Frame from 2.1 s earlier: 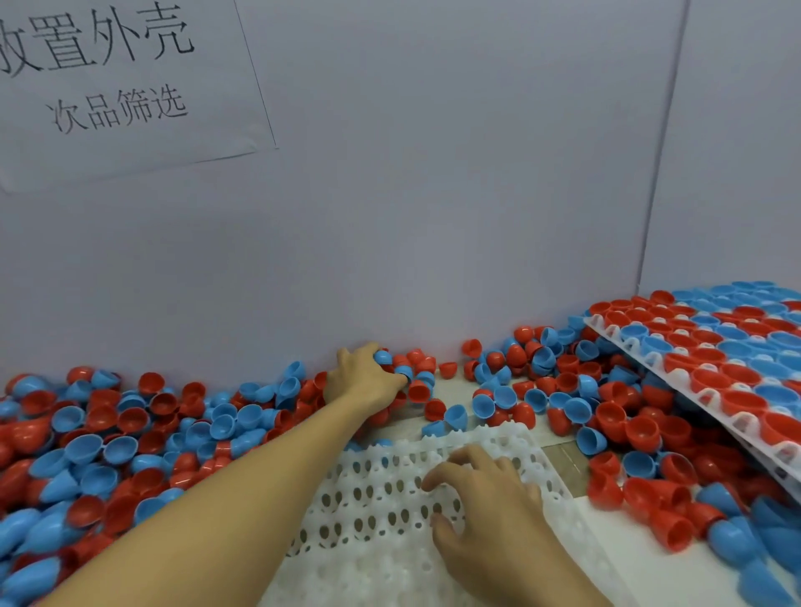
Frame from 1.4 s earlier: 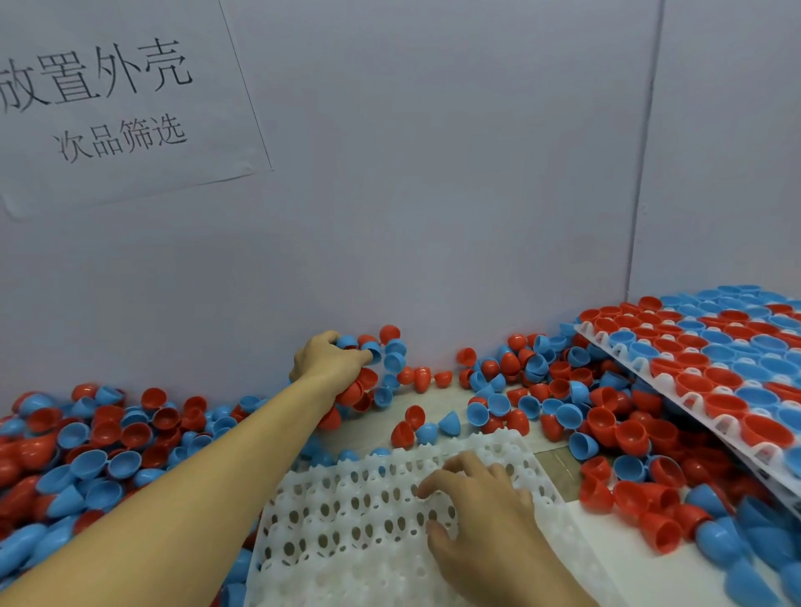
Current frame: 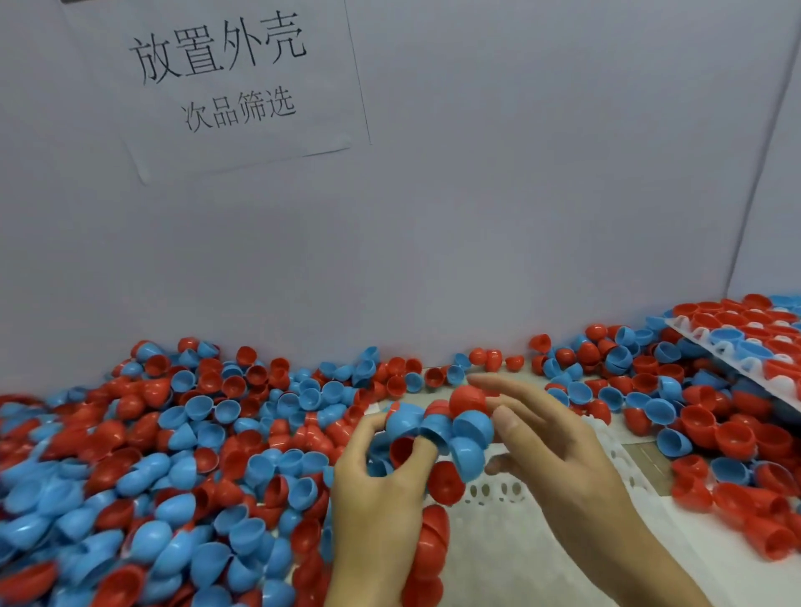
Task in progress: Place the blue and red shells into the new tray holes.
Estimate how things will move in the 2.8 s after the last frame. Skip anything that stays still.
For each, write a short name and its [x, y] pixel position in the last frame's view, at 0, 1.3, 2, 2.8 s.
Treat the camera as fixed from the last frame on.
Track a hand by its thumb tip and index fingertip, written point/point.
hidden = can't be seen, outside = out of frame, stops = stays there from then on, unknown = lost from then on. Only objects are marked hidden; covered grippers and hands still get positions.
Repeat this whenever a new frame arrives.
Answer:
blue hinged egg shell: [469, 443] [494, 543] stops

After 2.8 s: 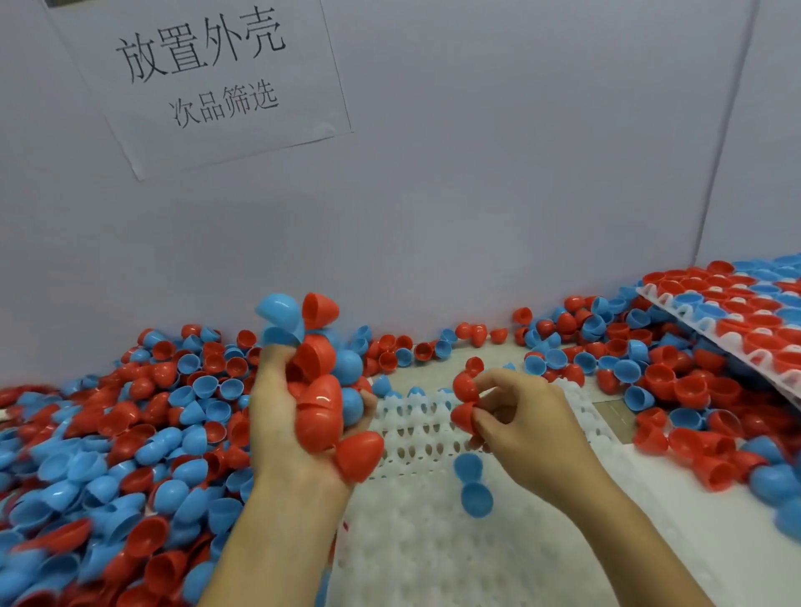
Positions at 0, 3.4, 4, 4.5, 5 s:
white perforated plastic tray: [482, 513] hidden hidden hidden [504, 496]

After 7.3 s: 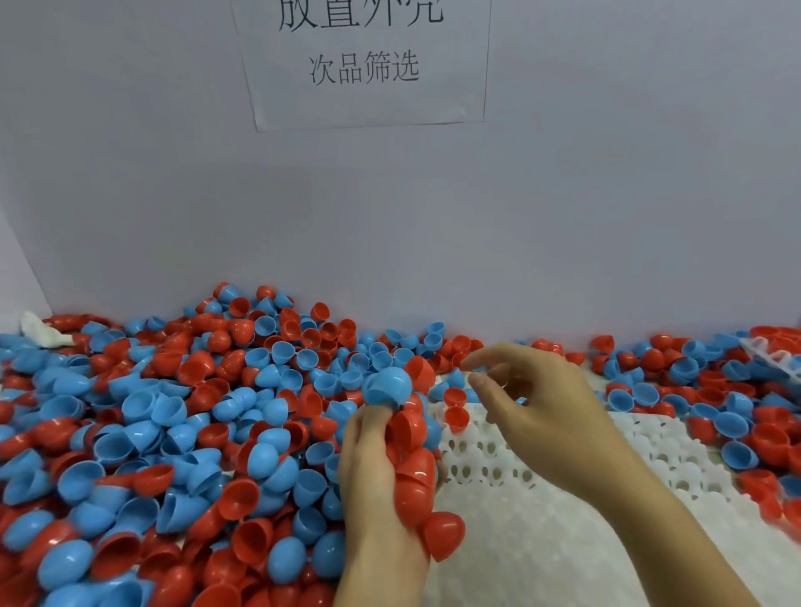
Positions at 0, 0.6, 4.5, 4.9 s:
blue hinged egg shell: hidden [443, 398] [484, 415] [484, 415]

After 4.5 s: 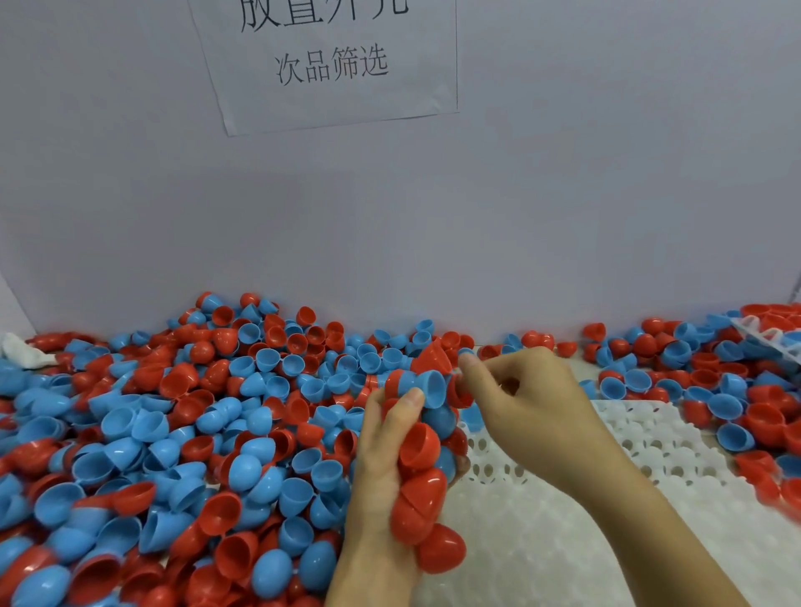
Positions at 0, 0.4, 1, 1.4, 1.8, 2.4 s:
handful of red and blue shells: hidden hidden [403, 447] [425, 455] [446, 458] [449, 463]
red hinged egg shell: hidden [488, 346] [494, 404] hidden hidden hidden
blue hinged egg shell: hidden hidden [409, 376] [434, 382] [449, 382] [444, 376]

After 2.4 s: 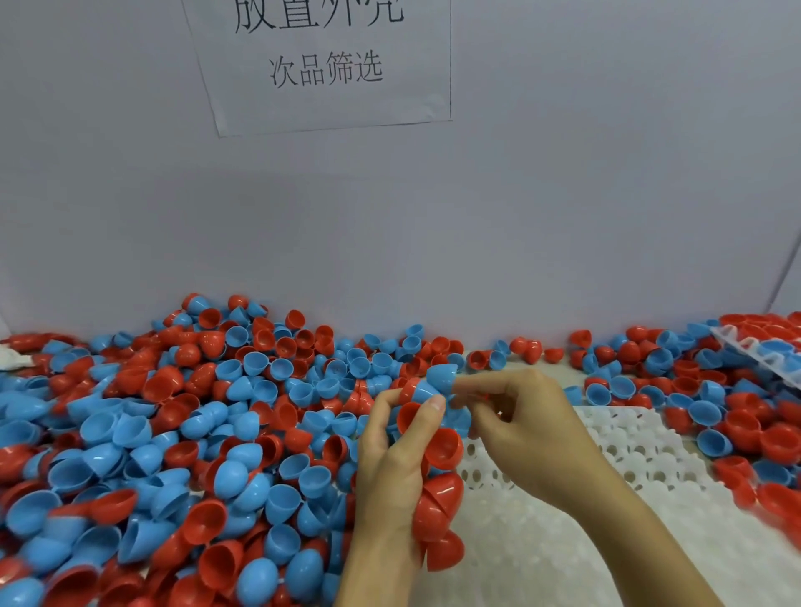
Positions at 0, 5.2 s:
handful of red and blue shells: [438, 469] [396, 429]
blue hinged egg shell: [434, 382] [505, 418]
left hand: [450, 397]/[436, 396] [333, 389]/[358, 393]
right hand: [465, 395]/[436, 375] [533, 395]/[517, 383]

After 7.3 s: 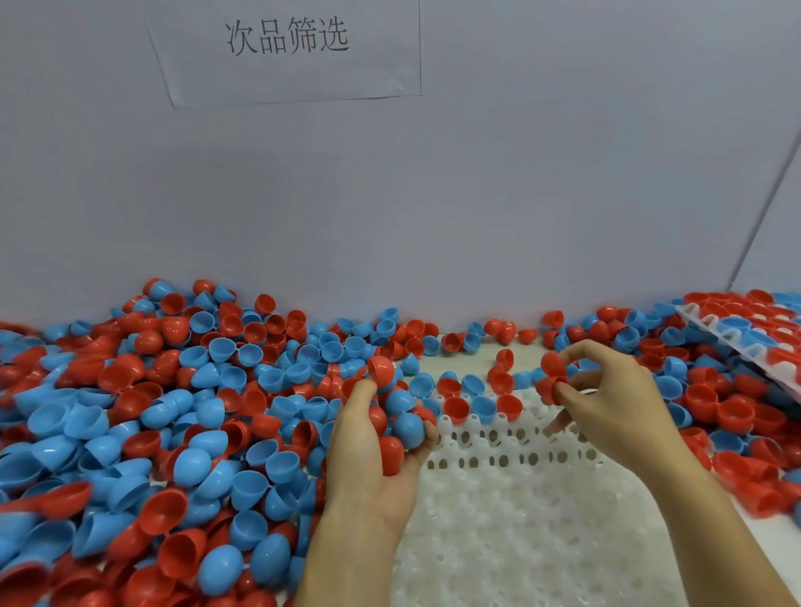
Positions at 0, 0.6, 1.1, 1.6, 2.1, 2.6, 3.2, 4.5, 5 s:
handful of red and blue shells: [394, 419] [396, 415] [396, 414] [417, 417] [442, 417] [429, 413] [420, 414] [436, 411] [442, 418]
red hinged egg shell: [551, 378] [528, 393] [529, 395] hidden hidden hidden hidden hidden hidden
red hinged egg shell: hidden hidden hidden [423, 371] [485, 380] [464, 378] [461, 408] hidden hidden
blue hinged egg shell: hidden hidden hidden hidden hidden hidden hidden [434, 388] [479, 397]
left hand: [395, 363]/[403, 370] [393, 361]/[400, 368] [390, 360]/[401, 369] [426, 368]/[419, 352] [460, 368]/[456, 359] [462, 389]/[448, 346] [453, 392]/[431, 350] [451, 369]/[448, 353] [452, 373]/[449, 353]
right hand: [542, 382]/[549, 363] [534, 393]/[528, 397] [530, 387]/[517, 377] [422, 380]/[415, 349] [483, 353]/[487, 350] [471, 353]/[461, 345] [443, 409]/[449, 402] [454, 361]/[442, 342] [484, 375]/[473, 348]

